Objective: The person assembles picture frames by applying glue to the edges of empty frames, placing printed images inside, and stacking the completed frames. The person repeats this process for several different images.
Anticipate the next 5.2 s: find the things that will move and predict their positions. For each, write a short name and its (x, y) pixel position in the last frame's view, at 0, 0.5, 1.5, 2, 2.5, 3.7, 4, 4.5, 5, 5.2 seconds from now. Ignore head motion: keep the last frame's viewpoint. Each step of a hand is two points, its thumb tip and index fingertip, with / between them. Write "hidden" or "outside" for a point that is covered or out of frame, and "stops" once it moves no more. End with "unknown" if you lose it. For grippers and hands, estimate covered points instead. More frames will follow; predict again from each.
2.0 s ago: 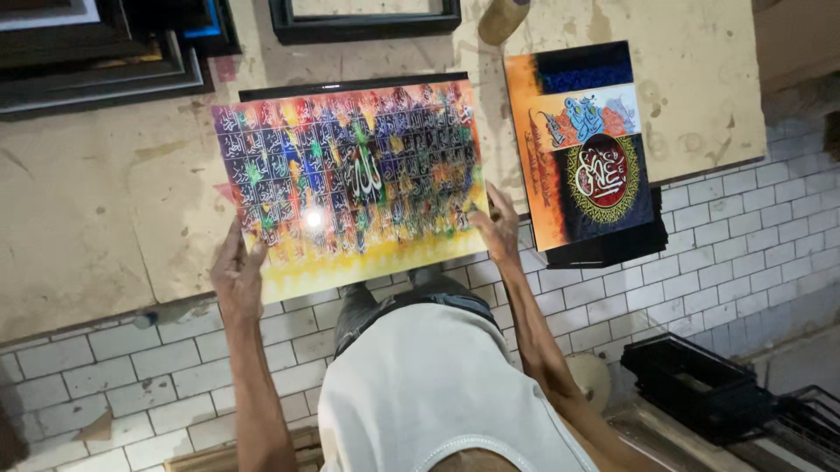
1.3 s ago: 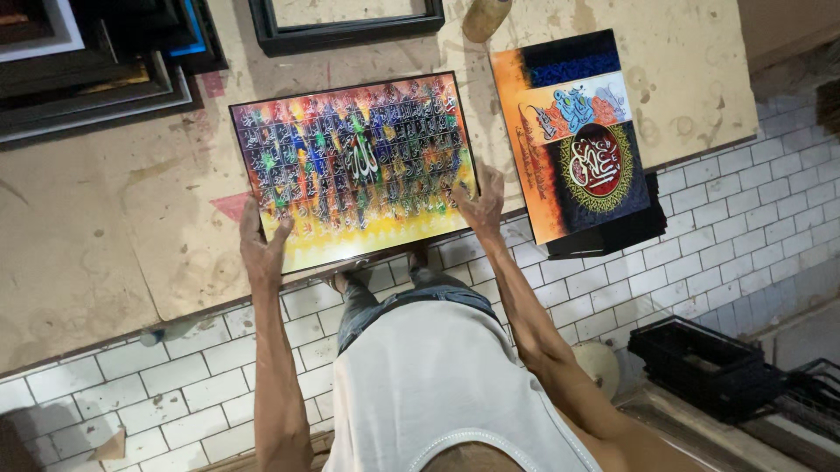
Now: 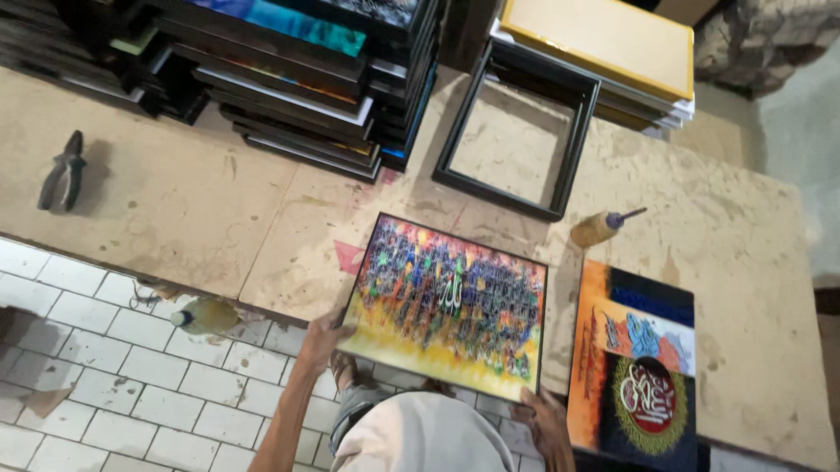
multicolored calligraphy print: (449, 305) (440, 247) outside outside (309, 30) hidden hidden hidden hidden hidden
black picture frame: (449, 305) (439, 248) outside outside (308, 36) hidden hidden hidden hidden hidden
black picture frame: (517, 128) (517, 128) (517, 128) (517, 128) (517, 128) (525, 280) (512, 316) (461, 283) (442, 289) (429, 293)
glue bottle with purple nozzle: (597, 229) (597, 229) (597, 229) (597, 229) (597, 229) (660, 422) (665, 439) (639, 321) (460, 302) (441, 308)
left hand: (354, 330)/(356, 308) (293, 257)/(286, 243) outside/(149, 9) outside (391, 201)/(385, 192) (493, 351)/(498, 322) (418, 356)/(422, 335) (396, 358)/(389, 341) (383, 343)/(360, 328) (382, 345)/(360, 325)
right hand: (523, 389)/(521, 379) (571, 292)/(570, 284) unknown

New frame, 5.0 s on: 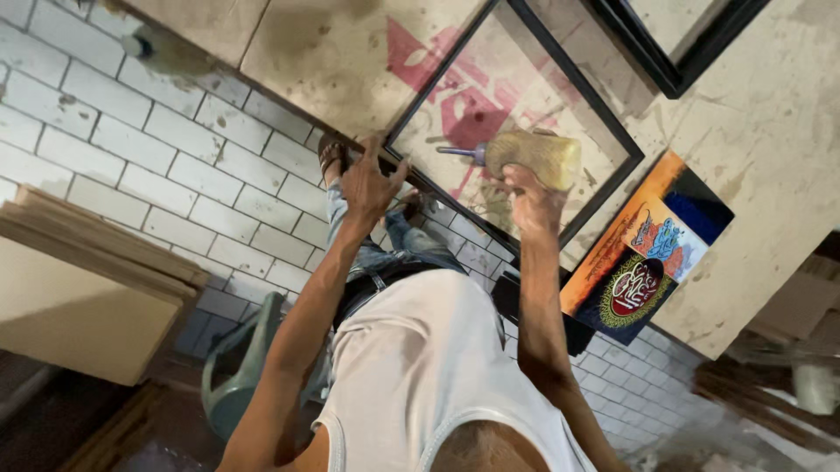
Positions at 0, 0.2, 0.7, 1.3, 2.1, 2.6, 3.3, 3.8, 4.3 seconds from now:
black picture frame: (512, 131) (499, 135) (492, 133) (496, 126) (510, 107) (524, 114) (557, 144) (565, 154) (567, 156)
glue bottle with purple nozzle: (528, 157) (493, 150) (469, 155) (478, 154) (576, 23) (573, 87) (669, 190) (564, 248) (535, 303)
left hand: (406, 164)/(380, 136) (407, 169)/(384, 136) (408, 177)/(386, 139) (408, 179)/(388, 145) (405, 181)/(386, 142) (399, 180)/(379, 148) (389, 172)/(367, 148) stops
right hand: (512, 169)/(536, 139) (486, 163)/(497, 145) (466, 169)/(471, 160) (466, 167)/(480, 145) (558, 32)/(576, 16) (548, 84)/(587, 62) (641, 176)/(678, 168) (544, 244)/(572, 225) (520, 297)/(545, 278)

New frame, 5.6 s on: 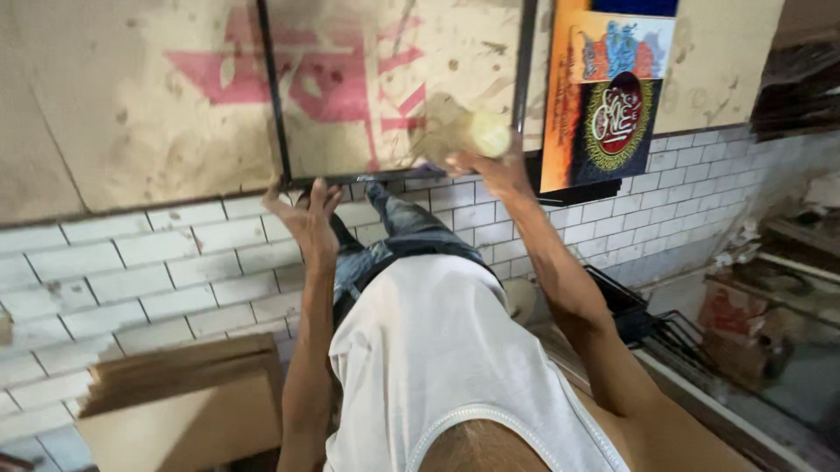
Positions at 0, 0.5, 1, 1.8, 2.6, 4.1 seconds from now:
orange and black calligraphy print: (608, 85) (608, 85) (608, 85) (578, 72) (581, 72) (582, 98)
black picture frame: (400, 66) (452, 71) (522, 54) (813, 136) stops
glue bottle with purple nozzle: (472, 139) outside outside outside stops
left hand: (318, 183)/(279, 178) (300, 188)/(259, 188) (321, 193)/(295, 189) (513, 186)/(524, 185) (522, 186)/(521, 186) (548, 230)/(543, 225)
right hand: (453, 156)/(461, 138) outside outside (641, 173)/(649, 166) (644, 168)/(640, 169) (601, 197)/(588, 188)

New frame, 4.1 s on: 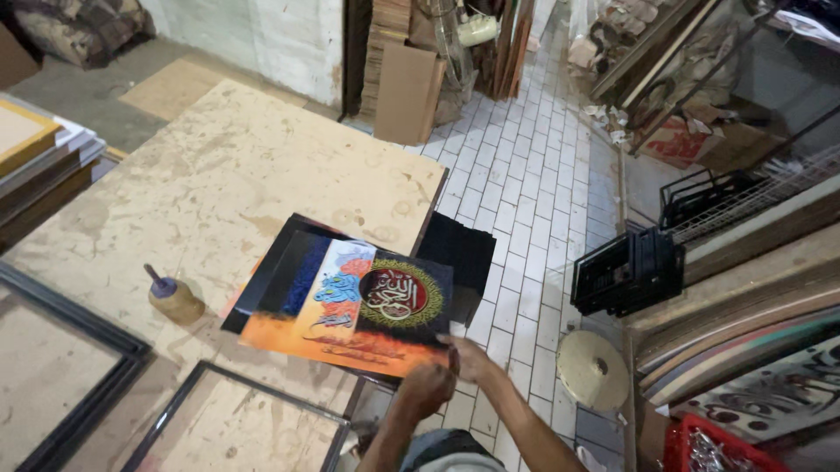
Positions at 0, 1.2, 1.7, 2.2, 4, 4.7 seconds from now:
orange and black calligraphy print: (352, 304) outside outside outside hidden hidden
black picture frame: (236, 433) (236, 433) outside outside hidden hidden
left hand: (449, 385)/(443, 387) outside outside outside unknown
right hand: (434, 327)/(425, 331) (310, 425)/(305, 389) (310, 415)/(303, 383) (349, 399)/(346, 395) outside outside

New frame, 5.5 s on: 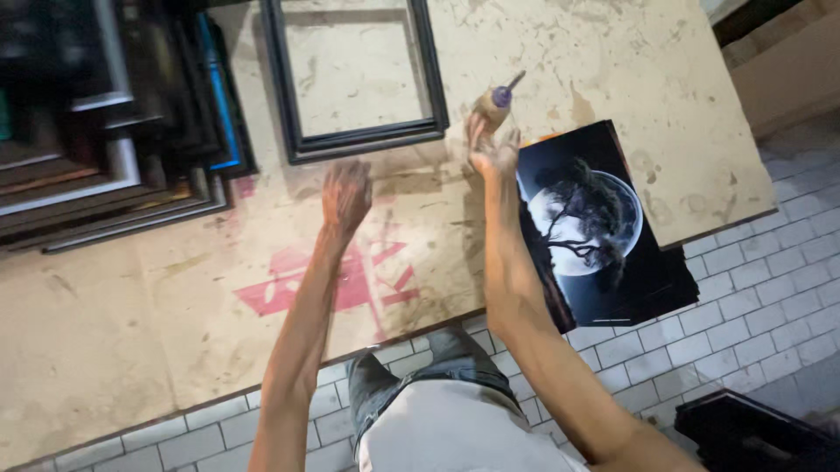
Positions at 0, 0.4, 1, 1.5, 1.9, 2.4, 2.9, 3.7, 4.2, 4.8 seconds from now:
black picture frame: (354, 66) (352, 79) (315, 242) (374, 248) (374, 242) (367, 254) (362, 255) (345, 259) (350, 251) (356, 253)
glue bottle with purple nozzle: (491, 110) (506, 112) (550, 238) (559, 217) (431, 253) (373, 277) (352, 286) (343, 256) (311, 172) (408, 187)
left hand: (370, 174)/(368, 159) (375, 164)/(385, 148) (270, 337)/(233, 318) (281, 278)/(265, 248) (298, 318)/(274, 302) (329, 346)/(285, 325) (332, 350)/(286, 324) (320, 355)/(280, 330) stops
right hand: (522, 104)/(475, 94) (528, 92)/(494, 86) (565, 244)/(538, 227) (546, 245)/(545, 199) (417, 281)/(415, 222) (369, 298)/(363, 262) (350, 303)/(347, 287) (341, 270)/(341, 254) (299, 186)/(306, 167) (389, 194)/(404, 173)

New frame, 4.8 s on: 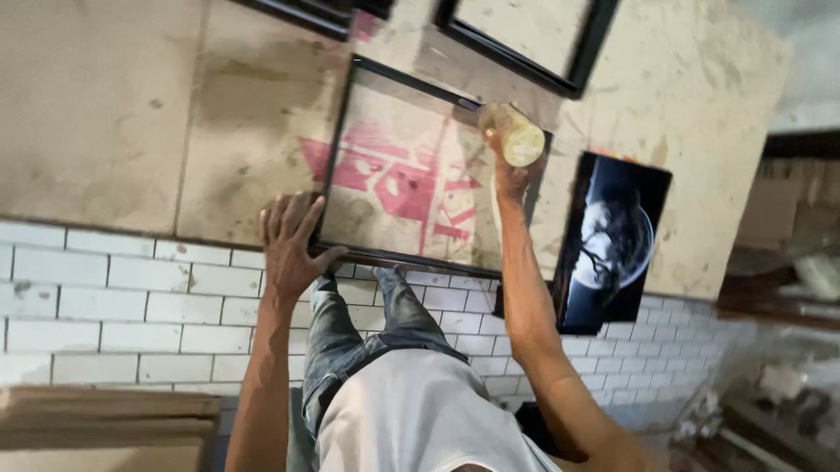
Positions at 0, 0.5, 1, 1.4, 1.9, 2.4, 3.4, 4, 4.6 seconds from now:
black picture frame: (430, 168) (429, 173) (425, 183) (427, 190) (425, 189) (426, 188) (422, 175) stops
glue bottle with purple nozzle: (511, 134) (573, 157) (519, 279) (519, 261) (344, 200) (506, 257) (588, 188) stops
moon and tree print: (614, 243) (614, 243) (614, 243) (614, 243) (614, 243) (614, 243) (614, 243) (590, 248) (590, 250)
left hand: (347, 250)/(319, 198) (351, 262)/(317, 200) (352, 268)/(317, 207) (356, 266)/(317, 204) (334, 273)/(320, 218) (344, 271)/(312, 206) (491, 293)/(495, 275) (527, 331)/(554, 314) (535, 326)/(556, 317)
right hand: (489, 129)/(514, 117) (559, 151)/(581, 137) (505, 278)/(522, 253) (501, 271)/(518, 248) (332, 226)/(342, 194) (489, 267)/(497, 257) (604, 220)/(576, 207) (629, 329)/(634, 321) (618, 331)/(628, 332)

